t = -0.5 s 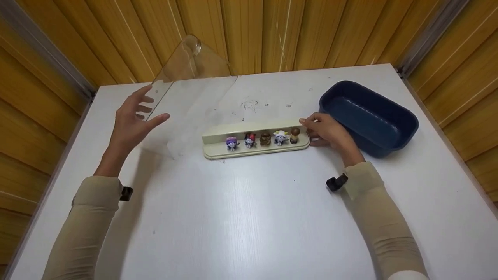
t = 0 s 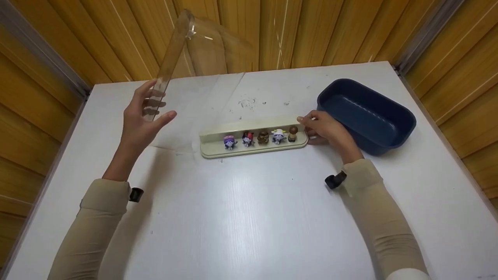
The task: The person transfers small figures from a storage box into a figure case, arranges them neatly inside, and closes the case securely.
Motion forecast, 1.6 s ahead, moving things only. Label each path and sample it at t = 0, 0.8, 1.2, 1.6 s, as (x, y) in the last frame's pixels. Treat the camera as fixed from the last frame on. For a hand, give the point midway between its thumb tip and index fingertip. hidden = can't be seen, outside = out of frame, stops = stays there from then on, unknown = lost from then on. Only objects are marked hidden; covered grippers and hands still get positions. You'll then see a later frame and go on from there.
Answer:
clear plastic case cover: (198, 84) (229, 93) (230, 89) (235, 91)
left hand: (171, 99) (204, 106) (203, 103) (207, 103)

